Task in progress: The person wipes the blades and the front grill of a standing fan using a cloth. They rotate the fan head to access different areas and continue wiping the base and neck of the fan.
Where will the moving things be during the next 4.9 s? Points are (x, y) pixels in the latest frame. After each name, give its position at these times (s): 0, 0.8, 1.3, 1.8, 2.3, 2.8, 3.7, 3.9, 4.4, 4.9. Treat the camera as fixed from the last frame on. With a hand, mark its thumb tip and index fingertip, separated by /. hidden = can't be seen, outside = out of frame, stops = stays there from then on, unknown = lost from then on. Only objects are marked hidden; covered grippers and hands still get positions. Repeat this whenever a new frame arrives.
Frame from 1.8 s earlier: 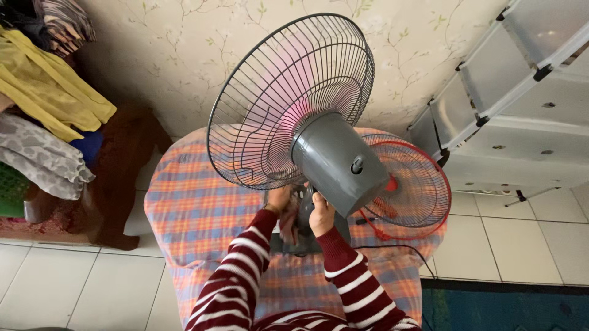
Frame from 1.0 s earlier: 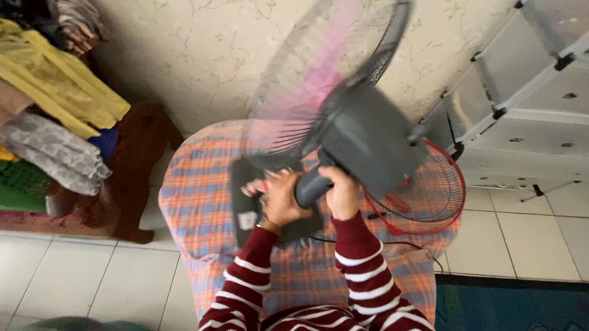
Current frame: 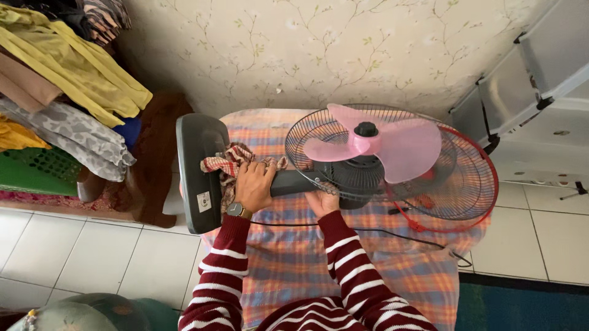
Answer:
grey fan with pink blades: (322, 165) (323, 173) (330, 179) (334, 178) (320, 170) (311, 176) (314, 181) (308, 183) (296, 191) (300, 191)
red and white checked cloth: (230, 165) (240, 165) (260, 175) (266, 167) (267, 142) (253, 151) (281, 171) (278, 183) (275, 205) (317, 183)
left hand: (269, 188)/(273, 162) (277, 188)/(281, 162) (302, 197)/(303, 178) (301, 184)/(313, 171) (295, 165)/(303, 158) (280, 174)/(287, 159) (329, 187)/(326, 177) (322, 198)/(321, 190) (300, 210)/(300, 202) (343, 200)/(342, 180)
right hand: (322, 177)/(317, 171) (302, 204)/(297, 201) (348, 192)/(354, 173) (359, 222)/(366, 224) (294, 227)/(302, 227) (284, 233)/(296, 229) (324, 215)/(332, 207) (337, 216)/(361, 177) (334, 215)/(345, 183) (331, 213)/(344, 185)

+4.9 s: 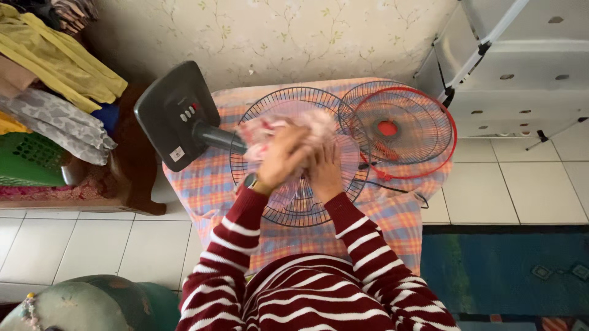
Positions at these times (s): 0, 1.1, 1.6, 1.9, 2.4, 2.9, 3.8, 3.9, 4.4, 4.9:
red and white checked cloth: (281, 133) (295, 128) (287, 128) (283, 130) (287, 150) (268, 181) (257, 173) (254, 165) (242, 151) (257, 174)
left hand: (305, 145)/(302, 129) (319, 128)/(313, 98) (299, 110)/(282, 90) (285, 106)/(268, 99) (281, 131)/(269, 135) (270, 158)/(252, 136) (284, 159)/(283, 141) (282, 157)/(284, 141) (276, 130)/(273, 111) (279, 153)/(288, 142)

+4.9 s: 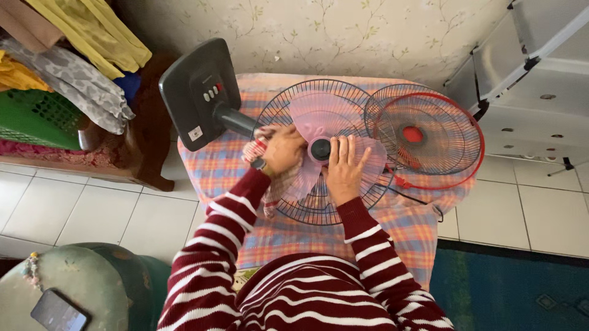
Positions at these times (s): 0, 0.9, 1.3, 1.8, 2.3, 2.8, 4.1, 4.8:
red and white checked cloth: (273, 165) (282, 182) (279, 168) (282, 171) (279, 165) (291, 144) (276, 153) (281, 162)
left hand: (298, 146)/(308, 136) (310, 175)/(308, 156) (299, 144)/(297, 127) (277, 147)/(266, 131) (271, 138)/(260, 128) (309, 133)/(294, 123) (283, 136)/(274, 119) (281, 151)/(261, 129)
right hand: (323, 168)/(335, 138) (323, 164)/(337, 137) (316, 167)/(339, 137) (318, 161)/(340, 135) (313, 158)/(341, 149) (322, 165)/(328, 154) (307, 168)/(326, 137) (311, 151)/(341, 137)

